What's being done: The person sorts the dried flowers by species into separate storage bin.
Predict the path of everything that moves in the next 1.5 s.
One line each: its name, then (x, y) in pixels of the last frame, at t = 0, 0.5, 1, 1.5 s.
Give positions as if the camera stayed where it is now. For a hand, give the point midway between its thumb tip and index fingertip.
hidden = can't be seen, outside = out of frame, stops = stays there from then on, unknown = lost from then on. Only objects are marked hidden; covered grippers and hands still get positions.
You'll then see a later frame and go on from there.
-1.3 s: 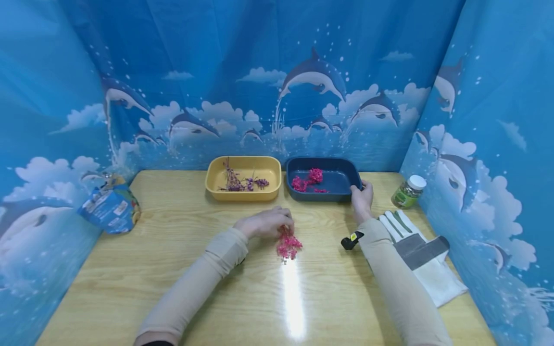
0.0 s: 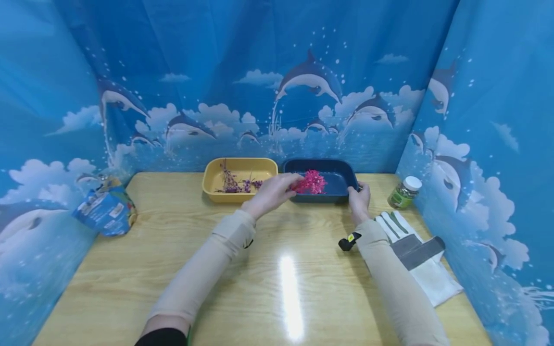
pink dried flower sprig: (311, 182) (316, 174) (325, 169) (330, 170)
left hand: (300, 189) (304, 178) (311, 173) (315, 174)

